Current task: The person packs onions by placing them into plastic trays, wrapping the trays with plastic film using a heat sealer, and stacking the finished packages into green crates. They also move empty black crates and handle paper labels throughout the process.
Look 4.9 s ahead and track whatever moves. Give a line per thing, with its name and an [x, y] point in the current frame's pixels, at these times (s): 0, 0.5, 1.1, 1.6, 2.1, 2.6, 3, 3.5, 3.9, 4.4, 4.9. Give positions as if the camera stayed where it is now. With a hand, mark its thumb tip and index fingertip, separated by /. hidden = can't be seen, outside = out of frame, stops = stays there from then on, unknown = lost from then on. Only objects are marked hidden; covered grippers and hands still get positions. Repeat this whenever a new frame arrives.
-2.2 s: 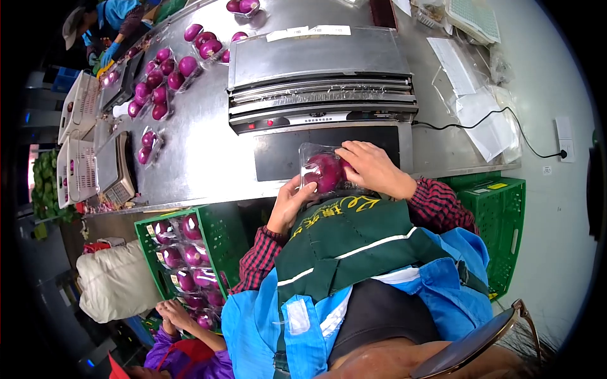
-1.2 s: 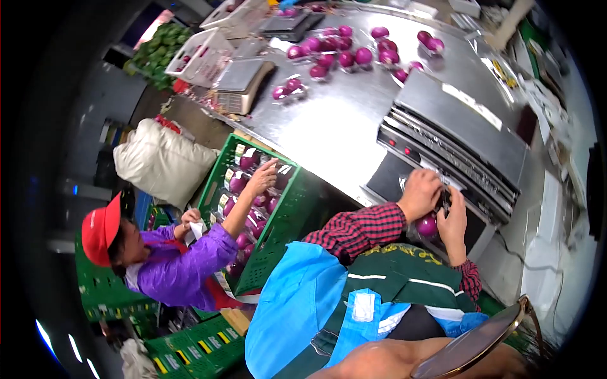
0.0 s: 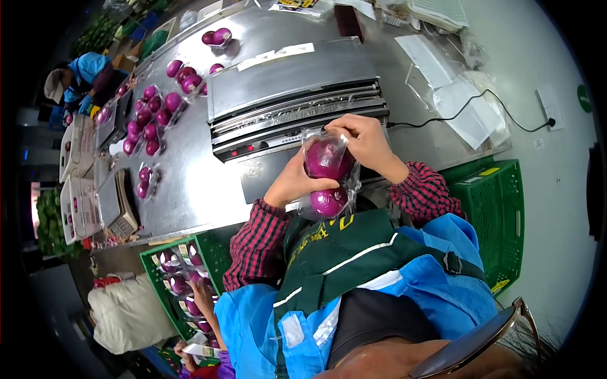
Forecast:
clear plastic tray with two red onions: [328, 176] [331, 223] [329, 217] [332, 223] [297, 209] [297, 203] [277, 207] [295, 207] [284, 213] [271, 198] [264, 207]
torn clear plastic film: [328, 176] [333, 222] [329, 211] [329, 217] [296, 209] [296, 201] [277, 205] [295, 206] [304, 202] [271, 198] [262, 211]
left hand: [337, 187]/[324, 141] [331, 241]/[349, 192] [335, 226]/[341, 180] [329, 240]/[343, 193] [299, 207]/[297, 181] [297, 207]/[294, 176] [274, 213]/[271, 182] [294, 207]/[293, 181] [265, 214]/[281, 198] [265, 193]/[265, 184] [252, 205]/[253, 196]
right hand: [337, 132]/[332, 127] [446, 54]/[441, 49] [334, 169]/[332, 164] [319, 188]/[315, 190] [327, 191]/[312, 174] [307, 161]/[310, 164] [352, 129]/[350, 128] [328, 189]/[324, 184] [336, 183]/[333, 180] [306, 206]/[293, 194] [299, 226]/[294, 220]

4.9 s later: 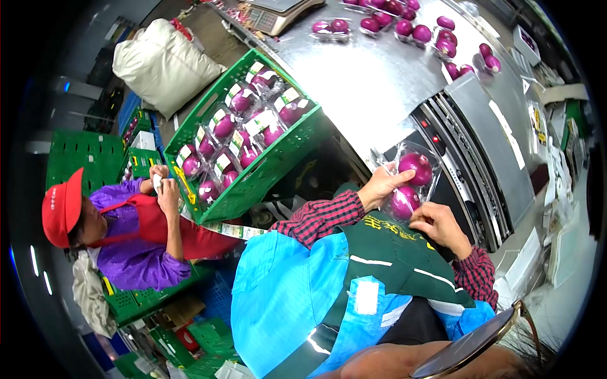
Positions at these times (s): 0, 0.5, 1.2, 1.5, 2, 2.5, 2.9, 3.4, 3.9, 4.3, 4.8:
clear plastic tray with two red onions: [411, 183] [399, 153] [420, 183] [425, 192] [424, 194] [422, 195] [421, 199] [415, 188] [416, 189] [395, 156] [397, 134]
torn clear plastic film: [411, 185] [399, 154] [417, 181] [422, 190] [417, 188] [420, 194] [421, 199] [415, 188] [431, 199] [424, 190] [430, 190]
left hand: [413, 173]/[412, 166] [389, 142]/[394, 137] [410, 165]/[417, 160] [397, 157]/[406, 164] [397, 170]/[397, 171] [407, 158]/[410, 149] [407, 176]/[412, 176] [407, 169]/[401, 146] [414, 163]/[425, 167] [376, 127]/[393, 133] [378, 103]/[394, 111]
right hand: [414, 227]/[417, 221] [421, 235]/[422, 234] [440, 176]/[431, 165] [454, 190]/[439, 174] [450, 190]/[435, 177] [443, 190]/[430, 177] [447, 192]/[435, 176] [437, 181]/[427, 170] [444, 181]/[438, 183] [435, 216]/[434, 222] [450, 231]/[446, 242]

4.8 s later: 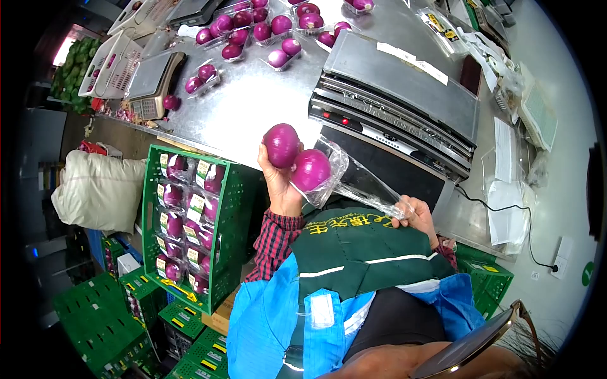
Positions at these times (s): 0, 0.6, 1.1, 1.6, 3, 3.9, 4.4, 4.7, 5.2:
clear plastic tray with two red onions: [298, 159] [303, 177] [237, 172] [285, 185] [272, 150] [366, 147] [418, 87] [413, 85] [413, 85]
torn clear plastic film: [362, 186] [345, 178] [313, 185] [326, 175] [340, 192] hidden hidden hidden hidden
left hand: [261, 147]/[283, 137] [278, 158]/[291, 152] [205, 173]/[220, 161] [259, 167]/[273, 156] [234, 148]/[256, 136] [343, 131]/[333, 121] [389, 78]/[389, 74] [375, 82]/[375, 80] [214, 232]/[214, 229]
right hand: [404, 210]/[408, 221] [349, 191]/[344, 166] [374, 193]/[372, 194] [325, 198]/[322, 162] [391, 237]/[398, 239] [391, 165]/[403, 139] [446, 85]/[440, 92] [454, 105]/[463, 98] [320, 123]/[314, 121]

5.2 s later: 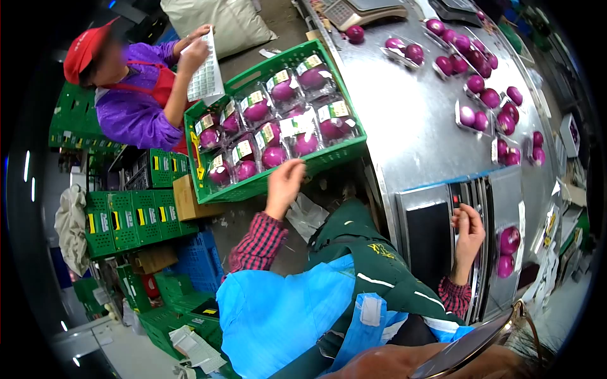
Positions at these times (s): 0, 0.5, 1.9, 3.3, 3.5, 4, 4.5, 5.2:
left hand: [303, 167]/[303, 163] [272, 126]/[271, 116] [313, 123]/[315, 105] [329, 174]/[332, 164] [299, 145]/[294, 130] [304, 101]/[277, 94] [304, 100]/[276, 94] [302, 106]/[285, 104]
right hand: [464, 213]/[461, 205] [341, 155]/[338, 148] [340, 156]/[338, 150] [322, 132]/[321, 114] [335, 141]/[333, 137] stops

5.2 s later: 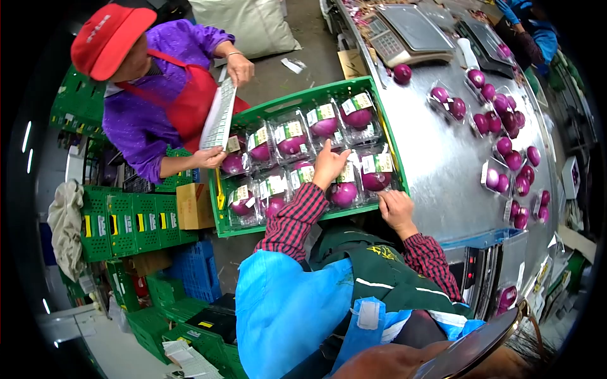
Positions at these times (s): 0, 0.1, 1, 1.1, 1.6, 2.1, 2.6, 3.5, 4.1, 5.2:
clear plastic tray with two red onions: [506, 300] [506, 300] [506, 300] [506, 300] [506, 300] [506, 300] [506, 300] [506, 300] [506, 300] [436, 321]
sheet of clear cling film: hidden hidden hidden hidden hidden hidden [486, 314] [484, 314] [532, 340] [442, 316]
left hand: [348, 153]/[326, 143] [348, 158]/[328, 143] [356, 151]/[333, 134] [359, 150]/[337, 132] [343, 141]/[317, 128] [382, 151]/[374, 132] [491, 269]/[489, 264] [490, 284]/[495, 275] [554, 298]/[542, 303] [461, 299]/[443, 307]
right hand: [382, 199]/[382, 196] [382, 198]/[382, 196] [382, 198]/[382, 195] [382, 198]/[382, 195] [382, 198]/[382, 196] [393, 206]/[393, 198] [478, 331]/[481, 326] [477, 340]/[475, 346] [518, 369]/[526, 361] [445, 336]/[436, 332]

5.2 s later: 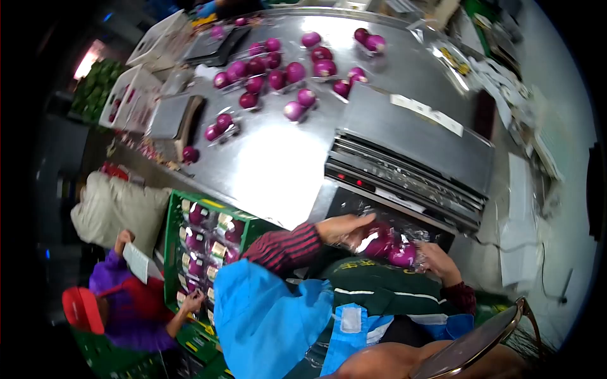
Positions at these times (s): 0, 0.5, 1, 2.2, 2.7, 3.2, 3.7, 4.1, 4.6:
clear plastic tray with two red onions: [389, 248] [381, 260] [383, 274] [490, 336] [493, 313] [500, 316] [510, 319] [520, 323] hidden
sheet of clear cling film: [389, 239] [383, 255] [385, 271] [492, 337] [493, 313] [501, 316] [510, 319] [520, 323] hidden
left hand: [371, 215]/[372, 237] [327, 236]/[333, 241] [374, 274]/[385, 261] [474, 334]/[482, 320] [477, 315]/[478, 317] [466, 286]/[473, 277] [389, 239]/[390, 231] [416, 254]/[416, 246] [436, 276]/[436, 268]
right hand: [420, 242]/[410, 248] [440, 264]/[432, 273] [399, 279]/[395, 285] [482, 347]/[486, 335] [490, 317]/[491, 313] [515, 321]/[517, 320] [503, 223]/[504, 214] [516, 281]/[519, 275] [486, 308]/[490, 308]

